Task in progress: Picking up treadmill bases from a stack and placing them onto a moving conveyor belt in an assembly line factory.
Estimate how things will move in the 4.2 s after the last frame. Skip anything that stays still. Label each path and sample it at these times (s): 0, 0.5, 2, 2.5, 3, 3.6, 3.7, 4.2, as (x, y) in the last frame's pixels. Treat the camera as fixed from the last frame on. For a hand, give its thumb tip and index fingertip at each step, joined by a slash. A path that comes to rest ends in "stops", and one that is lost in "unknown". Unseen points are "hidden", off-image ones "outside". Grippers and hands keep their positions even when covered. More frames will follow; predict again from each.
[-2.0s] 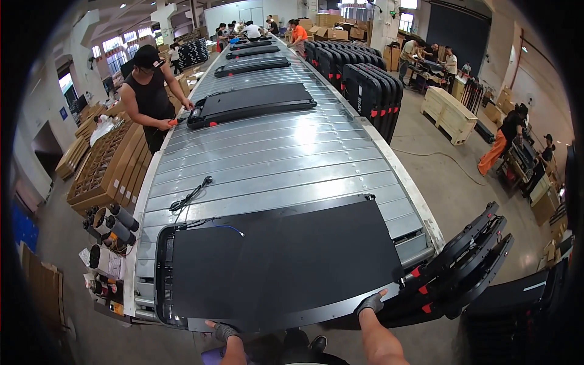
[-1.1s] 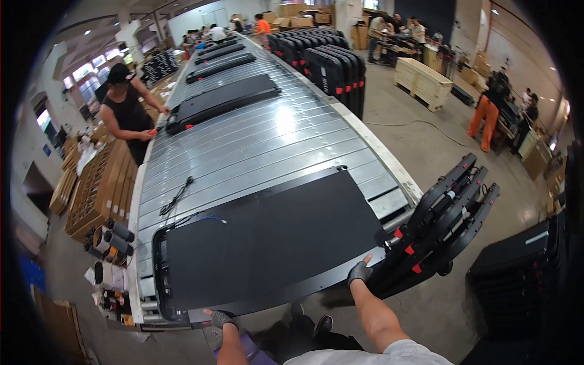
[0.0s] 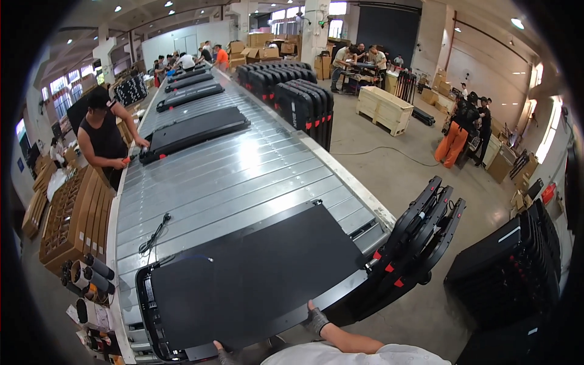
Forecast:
plain black treadmill base: (255, 278) (231, 289) (225, 255) (223, 247) (230, 244) (237, 225) stops
left hand: (213, 343)/(226, 338) (221, 334)/(231, 338) (210, 296)/(216, 303) (204, 304)/(213, 306) (197, 296)/(210, 302) (294, 321)/(299, 325) (306, 324)/(309, 329) (362, 288)/(360, 292)
right hand: (309, 300)/(300, 304) (321, 283)/(309, 291) (303, 256)/(295, 263) (290, 260)/(280, 267) (277, 273)/(281, 279) (357, 338)/(359, 343) (363, 338)/(363, 343) (370, 343)/(368, 345)

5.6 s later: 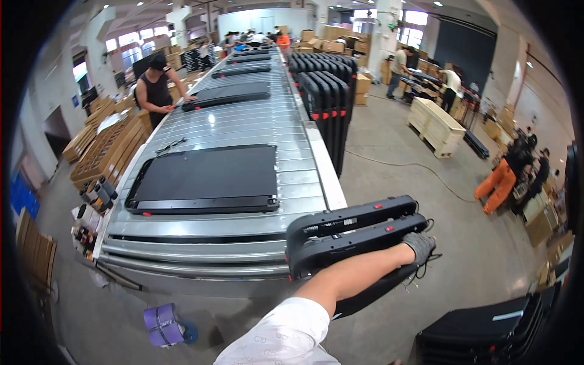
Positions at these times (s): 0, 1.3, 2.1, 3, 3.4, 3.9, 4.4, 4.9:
black treadmill base with white stripe: (365, 278) (347, 285) (331, 301) (244, 327) (230, 323) (219, 324) (212, 317) (177, 301)
left hand: (428, 252)/(430, 243) (417, 253)/(416, 248) (415, 281)/(414, 275) (219, 323)/(220, 310) (168, 309)/(172, 298) (157, 298)/(159, 292) (147, 293)/(149, 289) (105, 268)/(107, 265)
right hand: (398, 360)/outside (429, 257)/(415, 257) (398, 301)/(401, 293) (284, 358)/(282, 354) (316, 335)/(320, 320) (305, 335)/(309, 320) (292, 333)/(295, 326) (219, 319)/(221, 312)

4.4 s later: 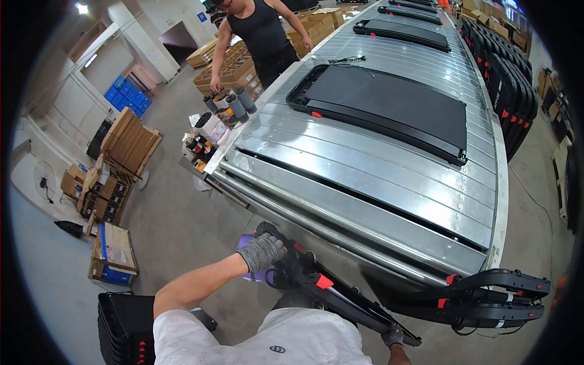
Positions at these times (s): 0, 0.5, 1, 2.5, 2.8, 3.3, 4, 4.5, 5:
black treadmill base with white stripe: (327, 287) (297, 251) (303, 188) (361, 188) (361, 195) (362, 191) (359, 186) (358, 188) (334, 189)
left hand: (276, 255)/(279, 250) (221, 194)/(224, 191) (210, 129)/(216, 123) (279, 200)/(289, 206) (276, 203)/(281, 212) (271, 198)/(278, 214) (272, 198)/(273, 214) (274, 200)/(274, 216) (277, 201)/(271, 215)
right hand: (383, 332)/(390, 326) (341, 304)/(347, 297) (343, 178)/(380, 174) (416, 274)/(409, 264) (412, 284)/(405, 272) (425, 279)/(410, 282) (428, 279)/(412, 284) (428, 280)/(412, 286) (425, 286)/(416, 283)

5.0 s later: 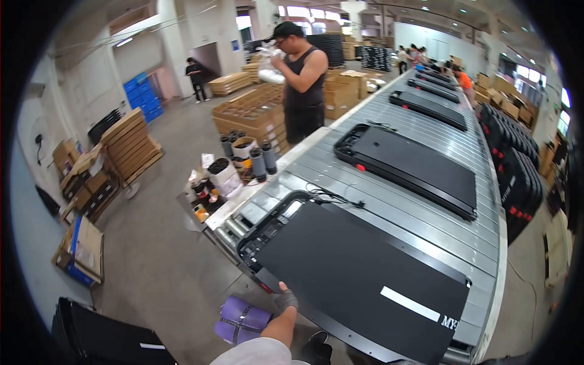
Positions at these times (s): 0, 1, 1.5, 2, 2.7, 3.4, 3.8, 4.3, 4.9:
black treadmill base with white stripe: (358, 278) (374, 278) (375, 277) (375, 276) (387, 288) (388, 288) (388, 286) (384, 284) (382, 284)
left hand: (301, 280)/(289, 290) (298, 281)/(286, 292) (302, 280)/(290, 291) (298, 280)/(289, 292) (296, 281)/(290, 285) (301, 280)/(302, 286) (297, 277)/(293, 292) stops

